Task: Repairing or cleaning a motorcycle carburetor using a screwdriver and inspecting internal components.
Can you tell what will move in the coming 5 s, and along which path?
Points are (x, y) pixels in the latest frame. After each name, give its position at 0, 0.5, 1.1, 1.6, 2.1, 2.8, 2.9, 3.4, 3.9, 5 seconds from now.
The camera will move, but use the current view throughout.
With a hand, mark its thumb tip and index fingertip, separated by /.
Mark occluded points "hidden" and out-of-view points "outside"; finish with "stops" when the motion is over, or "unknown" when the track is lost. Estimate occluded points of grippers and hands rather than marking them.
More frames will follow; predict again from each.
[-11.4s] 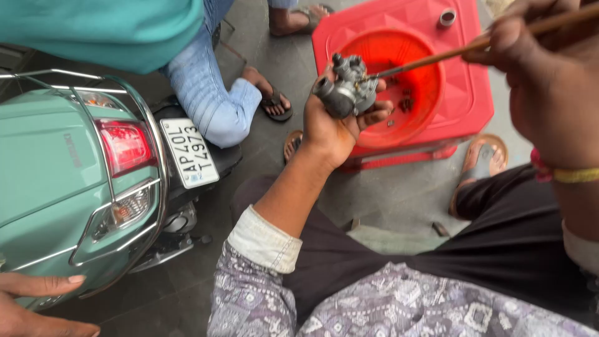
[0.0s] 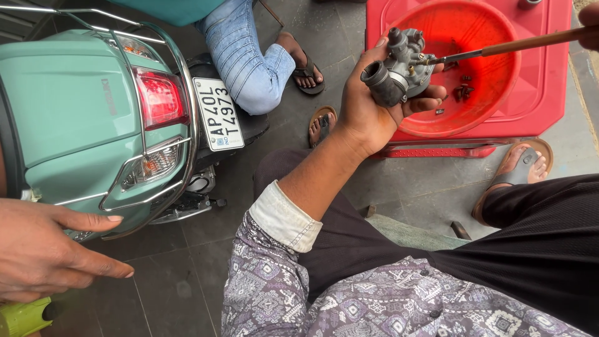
grey metal carburetor: (401, 69) (402, 71) (414, 71) (419, 77) (419, 73) (423, 78) (422, 78) (422, 74) (427, 76) (410, 72)
long screwdriver with red handle: hidden hidden (573, 56) (585, 65) (587, 63) (590, 66) (588, 64) (588, 66) (586, 76) hidden
left hand: (378, 42)/(423, 47) (377, 44)/(424, 53) (390, 46)/(432, 60) (398, 53)/(425, 54) (396, 53)/(424, 45) (403, 54)/(431, 56) (402, 54)/(434, 55) (400, 52)/(433, 52) (406, 54)/(439, 59) (390, 39)/(434, 44)

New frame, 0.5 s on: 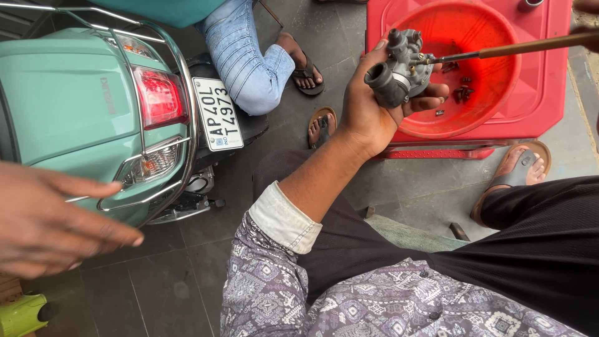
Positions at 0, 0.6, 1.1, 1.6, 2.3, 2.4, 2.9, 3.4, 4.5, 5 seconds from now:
grey metal carburetor: (402, 70) (415, 71) (420, 77) (420, 73) (424, 77) (422, 78) (422, 74) (428, 75) (411, 71) (406, 77)
long screwdriver with red handle: hidden (574, 56) (586, 64) (588, 62) (591, 66) (589, 64) (589, 66) (587, 75) hidden (524, 173)
left hand: (377, 43)/(424, 53) (391, 46)/(433, 59) (398, 52)/(426, 53) (396, 52)/(425, 45) (404, 54)/(432, 56) (403, 54)/(435, 54) (401, 52)/(434, 51) (407, 53)/(440, 58) (390, 38)/(434, 44) (402, 36)/(440, 46)

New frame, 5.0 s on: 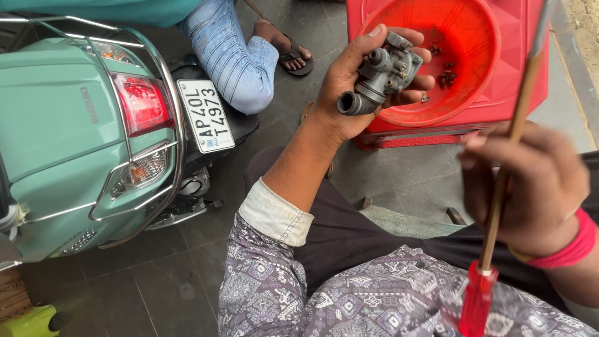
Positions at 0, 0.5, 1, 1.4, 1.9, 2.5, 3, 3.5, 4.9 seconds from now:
grey metal carburetor: (383, 71) (370, 73) (335, 63) (341, 56) (347, 57) (349, 56) (351, 59) (353, 59) (371, 61)
long screwdriver with red handle: (507, 164) (446, 170) (450, 131) (432, 164) (429, 169) (428, 169) (427, 171) (426, 175) (427, 189)
left hand: (373, 30)/(415, 37) (353, 32)/(393, 26) (317, 33)/(339, 23) (311, 24)/(335, 35) (309, 24)/(330, 21) (314, 27)/(334, 35) (316, 27)/(335, 33) (321, 30)/(340, 33) (339, 21)/(371, 36)
right hand: (478, 149)/(482, 137) (450, 207)/(434, 196) (452, 205)/(444, 153) (441, 179)/(426, 156) (433, 182)/(420, 160) (435, 182)/(423, 160) (437, 178)/(424, 162) (428, 191)/(425, 176) (416, 204)/(417, 190)

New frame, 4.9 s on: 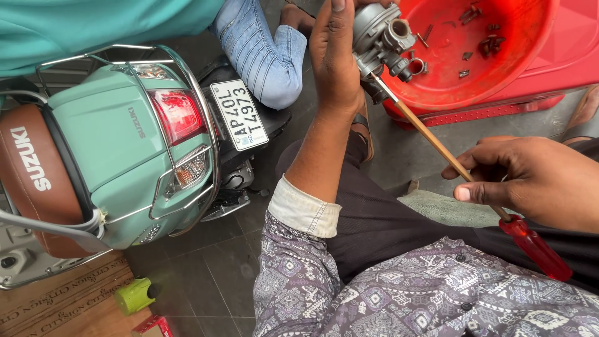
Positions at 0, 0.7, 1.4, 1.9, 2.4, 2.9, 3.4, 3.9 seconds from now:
grey metal carburetor: (378, 43) (381, 42) (379, 41) (373, 39) (352, 46) (380, 50) (356, 50) (342, 55)
long screwdriver with red handle: (466, 175) (465, 178) (477, 181) (476, 180) (469, 150) (492, 134) (493, 135) (505, 115)
left hand: (334, 7)/(377, 14) (336, 7)/(372, 15) (335, 11)/(366, 7) (329, 9)/outside (315, 4)/(356, 15) (332, 7)/(397, 8) (324, 12)/(374, 12) (315, 16)/(363, 19)
right hand: (452, 193)/(455, 176) (462, 192)/(459, 180) (462, 202)/(483, 180) (463, 205)/(476, 191) (469, 181)/(459, 170) (495, 148)/(477, 139) (496, 143)/(477, 136) (517, 127)/(501, 113)

